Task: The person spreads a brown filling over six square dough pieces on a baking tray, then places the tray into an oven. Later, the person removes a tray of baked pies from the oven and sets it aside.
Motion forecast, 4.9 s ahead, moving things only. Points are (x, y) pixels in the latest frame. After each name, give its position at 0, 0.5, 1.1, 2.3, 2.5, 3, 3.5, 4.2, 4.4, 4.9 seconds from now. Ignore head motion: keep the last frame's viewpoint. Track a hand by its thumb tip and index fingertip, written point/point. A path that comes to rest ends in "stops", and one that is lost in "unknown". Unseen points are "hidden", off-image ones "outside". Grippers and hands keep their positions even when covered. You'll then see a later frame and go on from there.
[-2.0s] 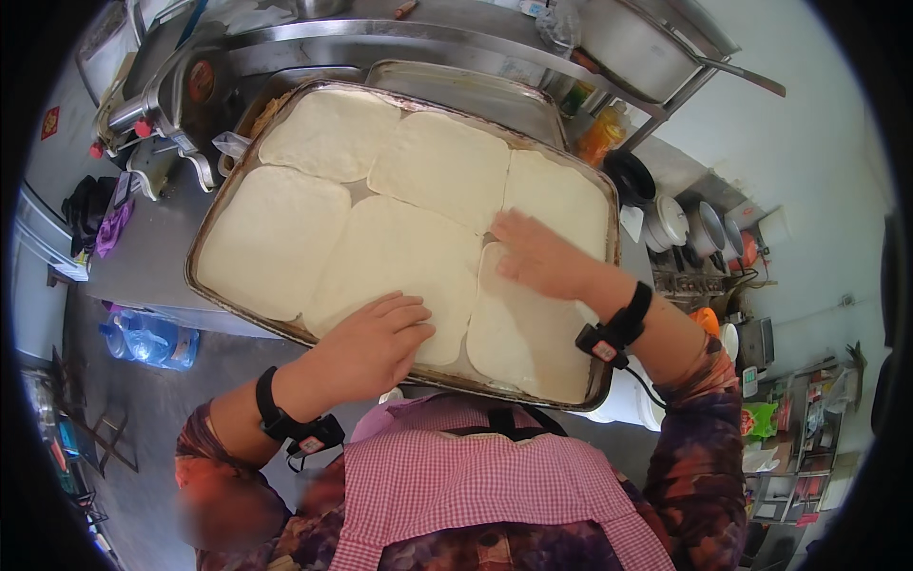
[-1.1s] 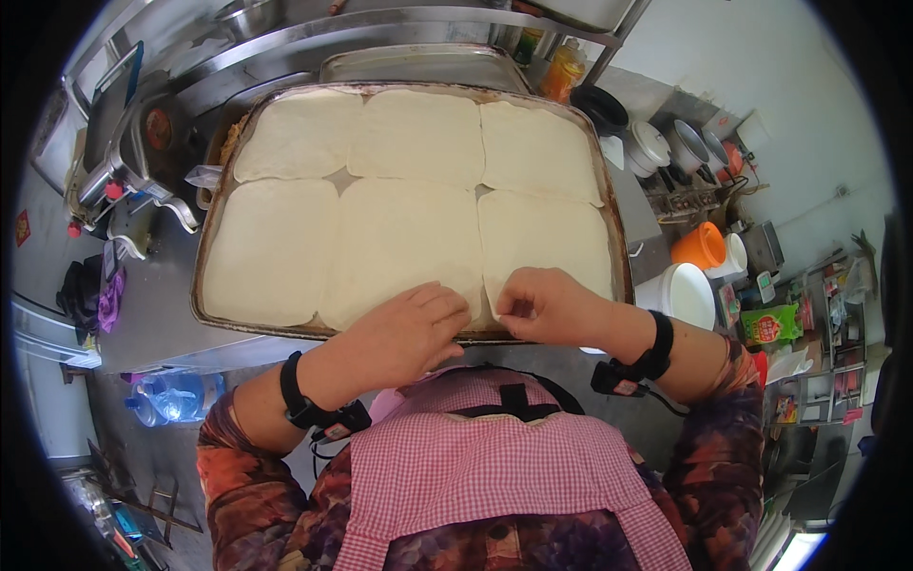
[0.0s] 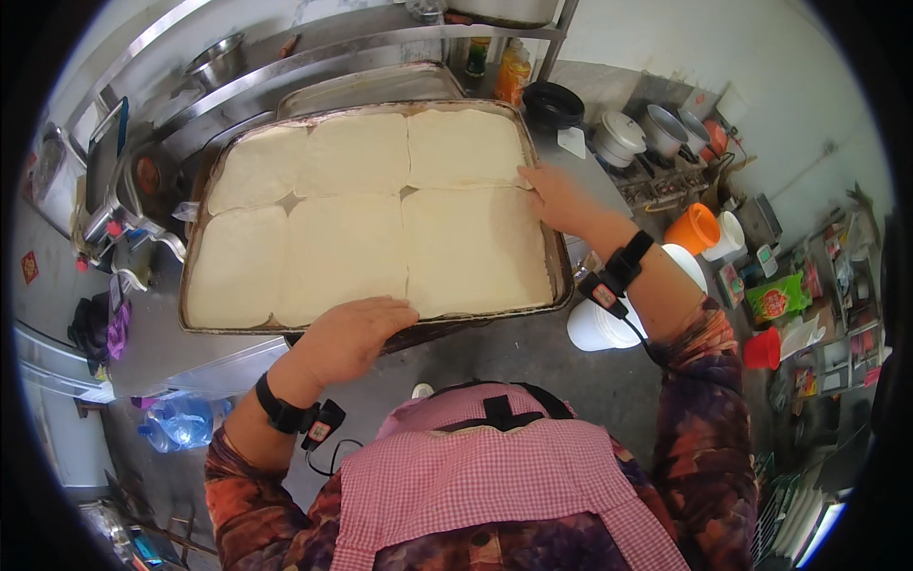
square dough sheet: (475, 250) (478, 247) (477, 247) (475, 249) (472, 252) (492, 207) stops
left hand: (386, 337)/(414, 317) (384, 334)/(412, 314) (386, 334)/(412, 314) (384, 334)/(407, 315) (390, 333)/(412, 314) (375, 339)/(397, 309) (194, 291)/(191, 269) (205, 285)/(206, 261) (205, 284)/(207, 261) (213, 296)/(213, 269)
right hand: (527, 196)/(523, 170) (536, 180)/(523, 173) (524, 184)/(526, 179) (569, 278)/(545, 273) (455, 239)/(437, 218) (405, 217)/(409, 202) (303, 216)/(313, 208) (306, 210)/(310, 181) (308, 221)/(315, 196) (242, 259)/(241, 231)

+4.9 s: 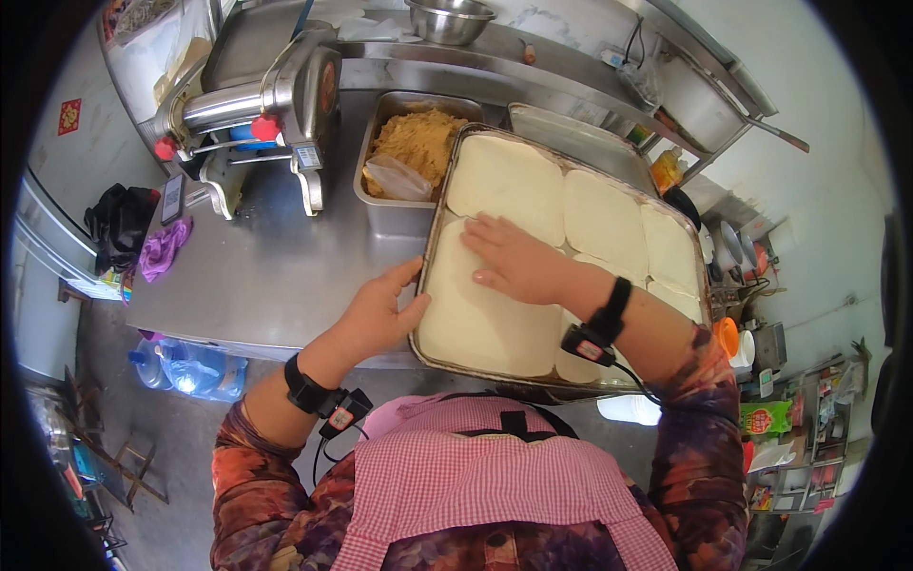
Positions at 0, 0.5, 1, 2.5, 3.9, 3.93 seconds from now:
left hand: (425, 299)/(421, 262) (438, 320)/(431, 277) (437, 321)/(426, 275) (478, 321)/(470, 316) (393, 168)/(392, 172) (394, 168)/(393, 172)
right hand: (479, 272)/(472, 236) (472, 196)/(470, 182) (580, 197)/(580, 185) (632, 379)/(644, 343) (403, 189)/(405, 192) (403, 190)/(405, 196)

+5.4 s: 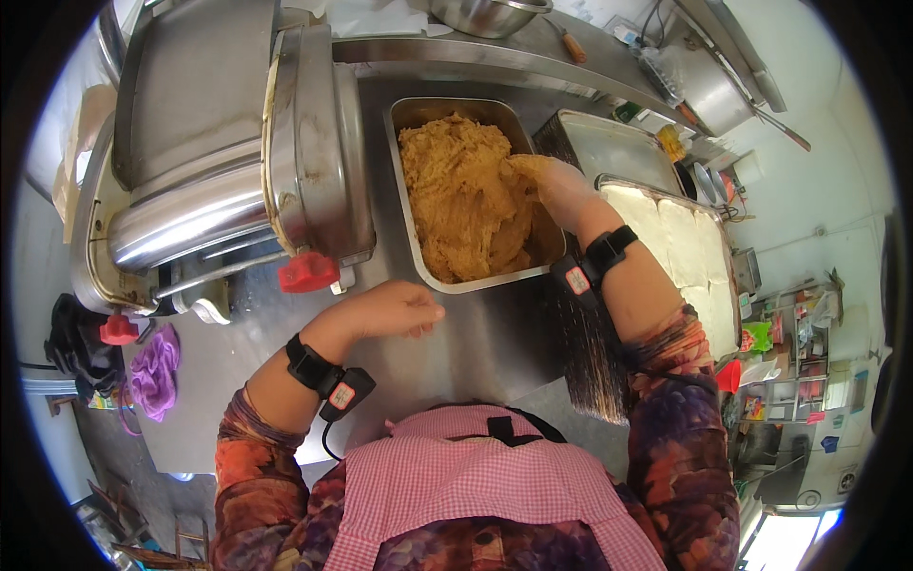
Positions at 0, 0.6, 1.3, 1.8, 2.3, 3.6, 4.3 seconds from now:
handful of brown filling: hidden hidden hidden hidden hidden (474, 209) (458, 218)
left hand: (443, 310)/(433, 325) (438, 290)/(438, 302) (437, 286)/(435, 302) (437, 288)/(439, 299) stops
right hand: (525, 184)/(508, 175) (507, 217)/(494, 212) (508, 248)/(490, 239) (477, 269)/(464, 248) (489, 226)/(478, 227) (476, 211)/(474, 217) (460, 173)/(437, 177)

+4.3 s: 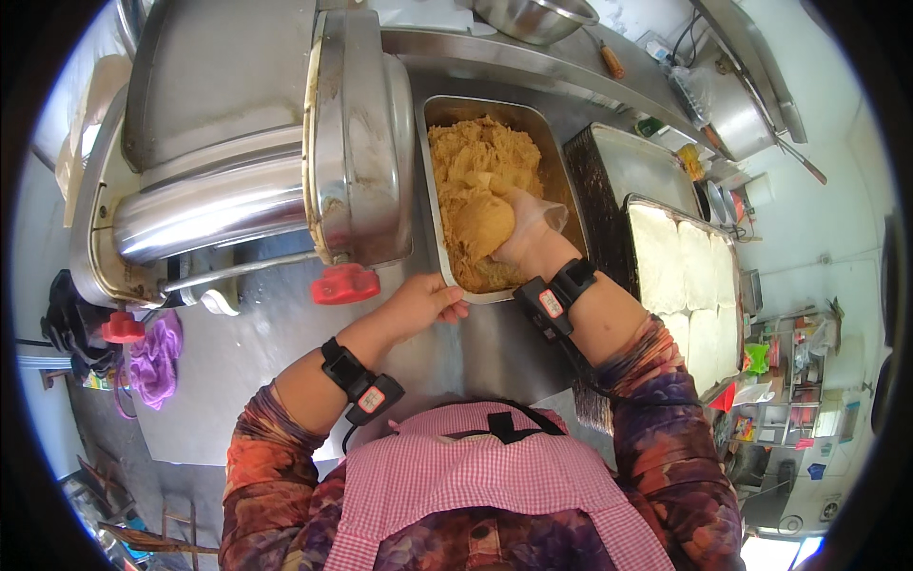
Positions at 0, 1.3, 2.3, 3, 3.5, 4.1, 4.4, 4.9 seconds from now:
long strip of dough: hidden hidden (85, 144) (121, 342) (275, 382) (363, 421) (419, 399) (452, 333)
handful of brown filling: (484, 224) (711, 275) (776, 292) (707, 278) (696, 266) stops
left hand: (460, 289)/(462, 303) (314, 357)/(321, 357) (81, 233)/(81, 216) (168, 414)/(164, 400) (292, 438)/(291, 431) (371, 449)/(375, 442) (411, 350)/(405, 336) (454, 290)/(463, 274)
right hand: (490, 178)/(466, 180) (742, 237)/(722, 232) (801, 281)/(773, 265) (709, 259)/(697, 253) (695, 280)/(692, 253) (693, 284)/(689, 269) (693, 287)/(691, 279) (696, 299)/(693, 281)

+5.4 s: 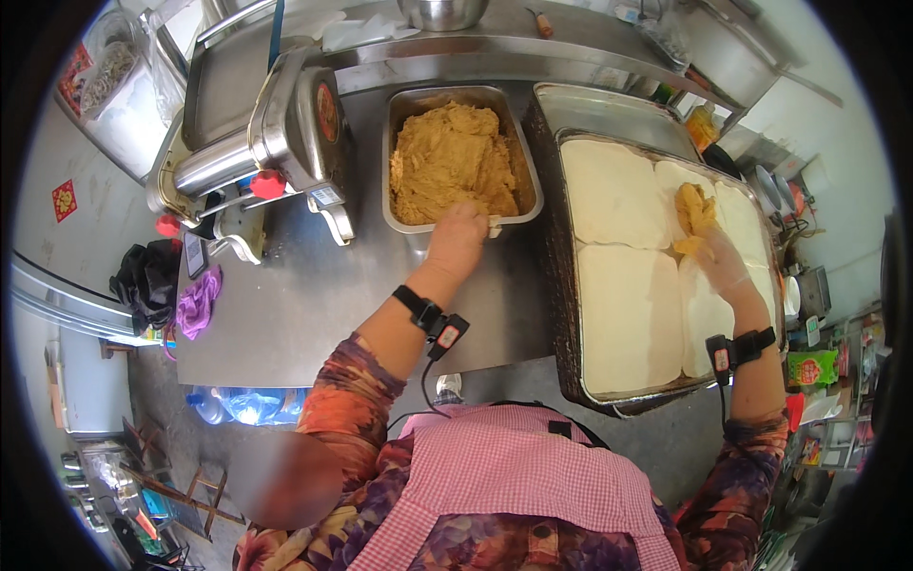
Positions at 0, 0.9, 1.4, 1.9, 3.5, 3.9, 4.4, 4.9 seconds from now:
long strip of dough: (492, 228) (489, 324) (499, 413) (469, 411) (405, 356) (386, 298) (379, 206) hidden
small dough scrap: hidden (407, 286) (439, 335) (292, 277) (270, 233) stops
left hand: (481, 229)/(484, 224) (422, 286)/(424, 271) (454, 324)/(452, 319) (276, 264)/(284, 265) (388, 342)/(409, 331) (369, 295)/(387, 292) (385, 235)/(383, 202) (504, 290)/(512, 266)
right hand: (698, 251)/(696, 235) (687, 294)/(687, 267) (509, 423)/(483, 360) (468, 396)/(440, 392) (413, 344)/(410, 330) (500, 357)/(498, 344) (644, 401)/(642, 383) (722, 306)/(725, 292)

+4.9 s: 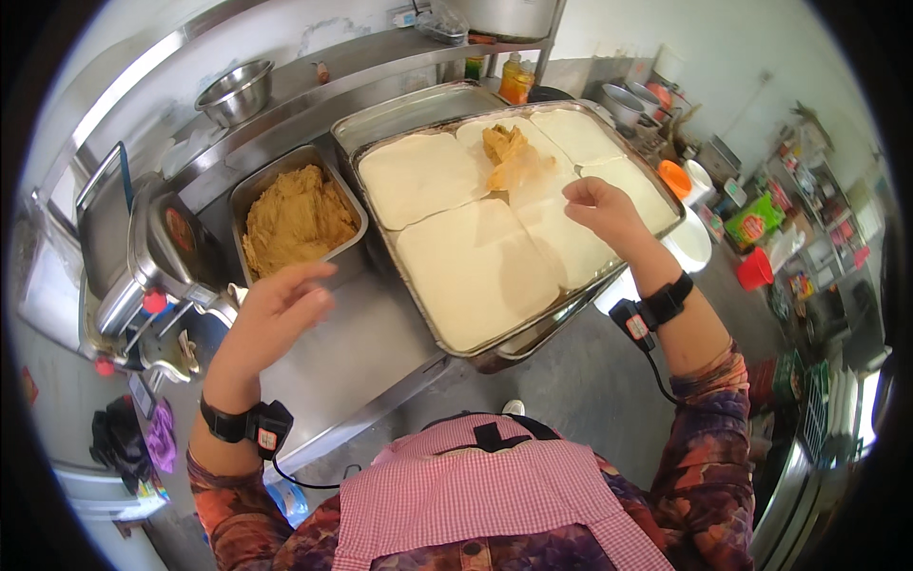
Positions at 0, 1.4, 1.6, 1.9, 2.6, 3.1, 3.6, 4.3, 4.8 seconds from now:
handful of brown filling: (506, 156) hidden hidden (503, 156) (544, 197) (526, 227) (532, 231) (558, 210) (543, 235)
left hand: (322, 298)/(329, 278) (578, 132)/(575, 137) (600, 136)/(597, 141) (534, 179)/(527, 180) (404, 301)/(386, 284) (397, 308)/(393, 287) (392, 308)/(390, 289) (386, 310)/(380, 294) (384, 313)/(378, 296)
right hand: (569, 210)/(568, 197) (495, 167)/(490, 169) (518, 162)/(511, 163) (505, 168)/(491, 165) (540, 211)/(530, 206) (541, 236)/(525, 237) (539, 241)/(526, 249) (575, 217)/(560, 215) (561, 253)/(553, 251)

